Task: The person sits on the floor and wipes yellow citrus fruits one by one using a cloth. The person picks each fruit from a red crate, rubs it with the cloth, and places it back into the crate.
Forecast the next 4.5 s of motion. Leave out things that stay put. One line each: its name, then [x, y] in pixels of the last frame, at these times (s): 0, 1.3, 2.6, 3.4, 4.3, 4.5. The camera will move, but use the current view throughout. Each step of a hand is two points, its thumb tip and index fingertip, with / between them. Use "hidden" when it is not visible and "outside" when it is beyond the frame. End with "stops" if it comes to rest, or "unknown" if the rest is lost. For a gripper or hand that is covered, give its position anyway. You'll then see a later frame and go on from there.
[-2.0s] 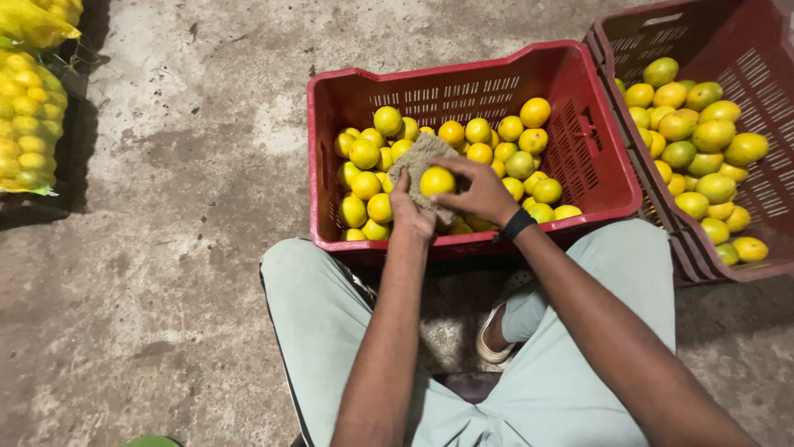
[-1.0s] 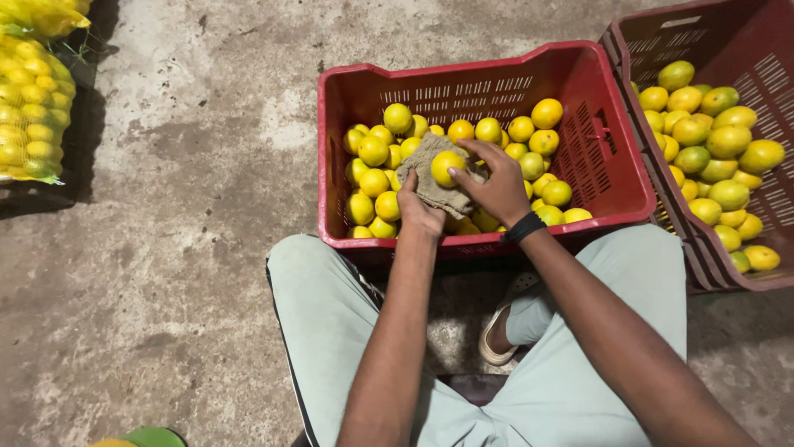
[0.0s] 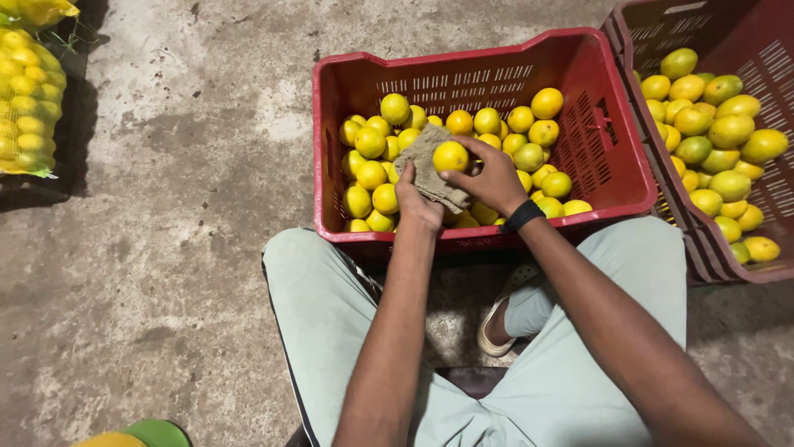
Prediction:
right hand: [447, 178]/[456, 142] [447, 175]/[457, 136] [446, 175]/[457, 137] [446, 162]/[453, 135] [445, 166]/[453, 137] [440, 183]/[448, 146]

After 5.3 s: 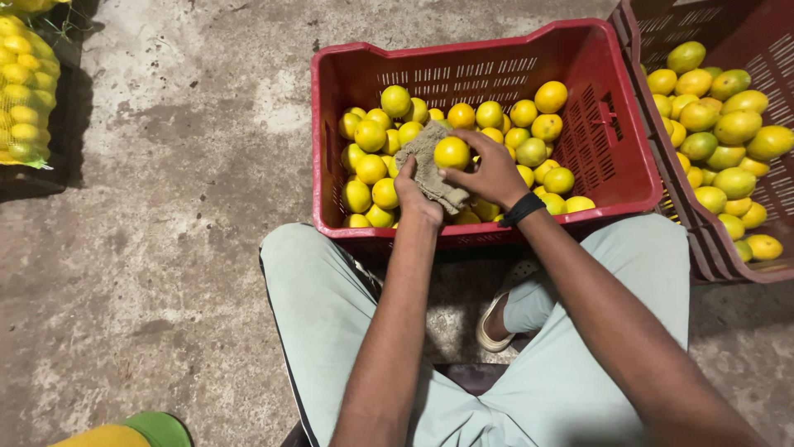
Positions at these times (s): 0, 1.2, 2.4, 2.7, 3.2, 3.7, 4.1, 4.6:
yellow citrus fruit: [452, 154] [435, 164] [437, 170] [448, 152] [448, 152] [441, 153] [441, 164] [442, 179]
right hand: [442, 173]/[453, 131] [440, 170]/[442, 137] [437, 192]/[434, 151] [440, 175]/[449, 130] [441, 172]/[452, 130] [443, 176]/[444, 133] [447, 161]/[455, 143] [439, 181]/[437, 169]

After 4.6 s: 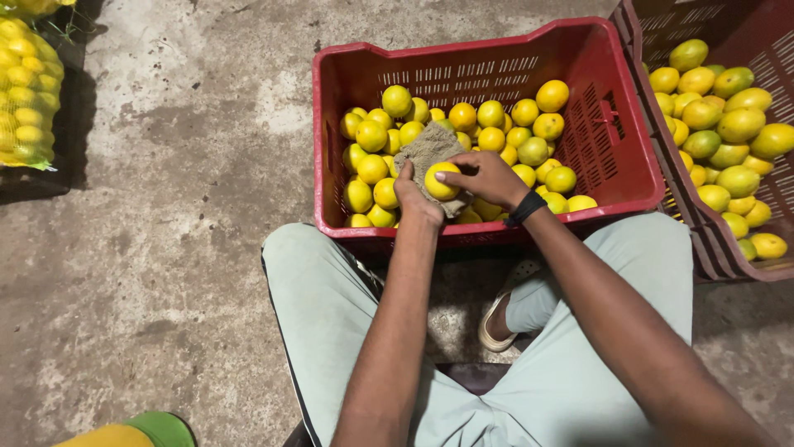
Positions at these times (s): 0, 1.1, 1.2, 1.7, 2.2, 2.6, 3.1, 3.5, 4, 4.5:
grey-beige cloth: [431, 158] [426, 160] [427, 162] [425, 161] [427, 163] [425, 174] stops
yellow citrus fruit: [443, 180] [438, 181] [438, 175] [435, 184] [441, 182] [446, 169] [446, 162] [453, 161] [449, 155] [439, 165]
right hand: [440, 181]/[438, 169] [439, 182]/[448, 180] [438, 171]/[456, 170] [441, 197]/[431, 169] [437, 191]/[429, 165] [441, 186]/[445, 153] [442, 180]/[451, 150] [444, 180]/[450, 143] [439, 173]/[452, 138] [446, 160]/[454, 143]

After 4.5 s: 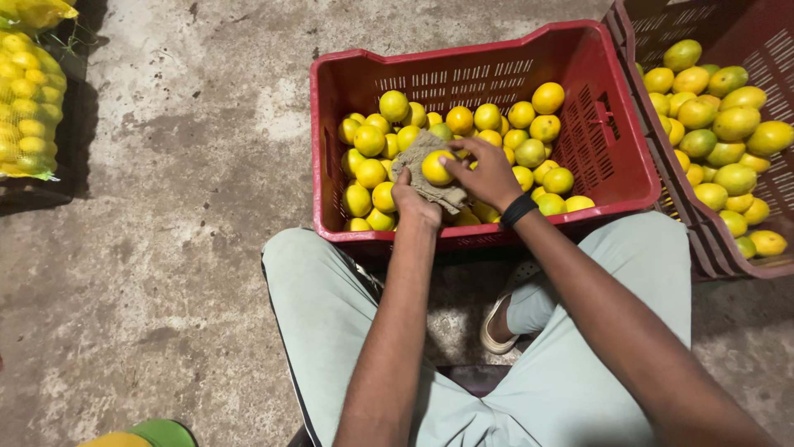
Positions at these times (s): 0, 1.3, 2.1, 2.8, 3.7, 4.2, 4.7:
yellow citrus fruit: [438, 168] [438, 177] [443, 158] [427, 164] [445, 164] [451, 157] [433, 170]
right hand: [444, 163]/[453, 146] [441, 185]/[433, 162] [443, 161]/[452, 132] [436, 184]/[440, 147] [436, 183]/[440, 144] [440, 175]/[444, 141] [442, 180]/[441, 134]

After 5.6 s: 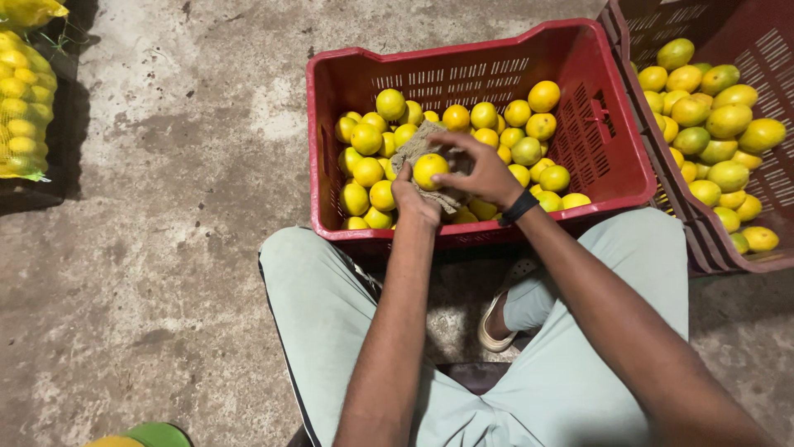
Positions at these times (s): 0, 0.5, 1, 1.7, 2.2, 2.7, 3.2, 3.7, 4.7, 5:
grey-beige cloth: [424, 161] [423, 163] [420, 165] [433, 176] [434, 173] [434, 174] [436, 175] [439, 173] [448, 164] [451, 157]
yellow citrus fruit: [431, 171] [434, 171] [440, 162] [704, 164] stops
orange-yellow citrus fruit: [543, 97] [543, 97] [543, 97] [543, 97] [543, 97] [543, 97] [540, 94] [511, 105] [438, 156] [436, 180]
left hand: [406, 163]/[426, 155] [403, 167]/[421, 158] [397, 163]/[417, 147] [399, 172]/[419, 159] [401, 173]/[419, 162] [402, 173]/[419, 160] [402, 174]/[419, 161] [401, 174]/[419, 160] [429, 159]/[448, 145] [430, 162]/[452, 151]
right hand: [437, 181]/[433, 139] [427, 187]/[426, 154] [433, 178]/[435, 144] [515, 113]/[529, 88] [522, 146]/[553, 113] [526, 145]/[553, 109] [535, 123]/[555, 100] [506, 131]/[524, 102] [451, 178]/[461, 134] [462, 180]/[456, 153]

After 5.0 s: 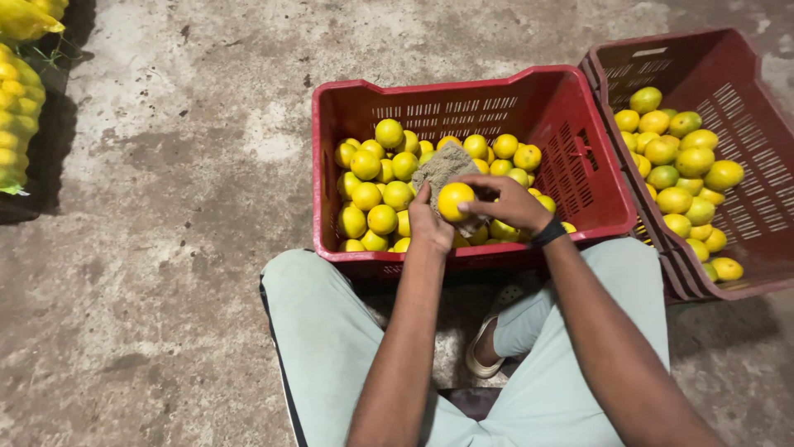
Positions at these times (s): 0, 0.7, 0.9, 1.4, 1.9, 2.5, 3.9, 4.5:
grey-beige cloth: [447, 180] [440, 192] [441, 189] [436, 187] [445, 201] [425, 199] [431, 201] [433, 204]
orange-yellow citrus fruit: [455, 201] [462, 191] [455, 194] [449, 198] [467, 185] [440, 208] [450, 188] [443, 197]
left hand: [427, 184]/[447, 175] [420, 191]/[437, 179] [424, 189]/[442, 177] [419, 192]/[437, 184] [429, 191]/[435, 188] [411, 198]/[427, 192] [417, 192]/[433, 185] [414, 193]/[432, 187]
right hand: [462, 202]/[455, 177] [461, 210]/[458, 175] [456, 211]/[462, 173] [449, 215]/[451, 179] [455, 199]/[465, 167] [442, 225]/[434, 187] [440, 208]/[446, 172] [440, 211]/[438, 176]

